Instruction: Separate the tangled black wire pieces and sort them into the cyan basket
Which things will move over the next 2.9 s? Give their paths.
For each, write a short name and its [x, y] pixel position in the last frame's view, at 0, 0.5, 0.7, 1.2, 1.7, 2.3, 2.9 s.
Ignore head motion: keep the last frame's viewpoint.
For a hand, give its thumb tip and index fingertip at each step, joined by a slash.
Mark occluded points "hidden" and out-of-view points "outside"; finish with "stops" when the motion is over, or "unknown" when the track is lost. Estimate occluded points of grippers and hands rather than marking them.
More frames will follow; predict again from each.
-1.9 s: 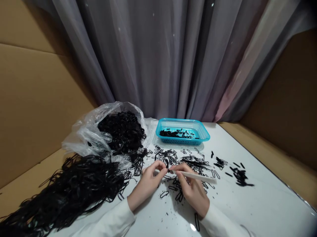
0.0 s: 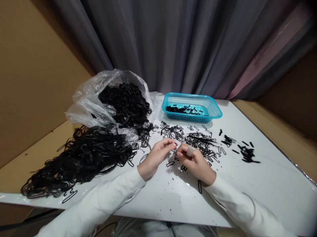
white stick-shaped hand tool: [190, 151] [187, 167] [188, 173] [193, 146] [189, 152] [190, 150] [190, 148]
small black wire loop: [176, 147] [171, 146] [167, 142] [177, 142] [177, 147] [178, 148] [180, 147]
left hand: [177, 145]/[177, 146] [173, 139]/[172, 145] [168, 136]/[167, 140] [177, 144]/[178, 142] [179, 148]/[175, 149] [179, 147]/[177, 149] [181, 151]/[182, 149]
right hand: [178, 153]/[182, 160] [175, 164]/[179, 171] [175, 168]/[179, 176] [186, 145]/[180, 141] [178, 153]/[178, 153] [177, 153]/[177, 155] [181, 151]/[184, 154]

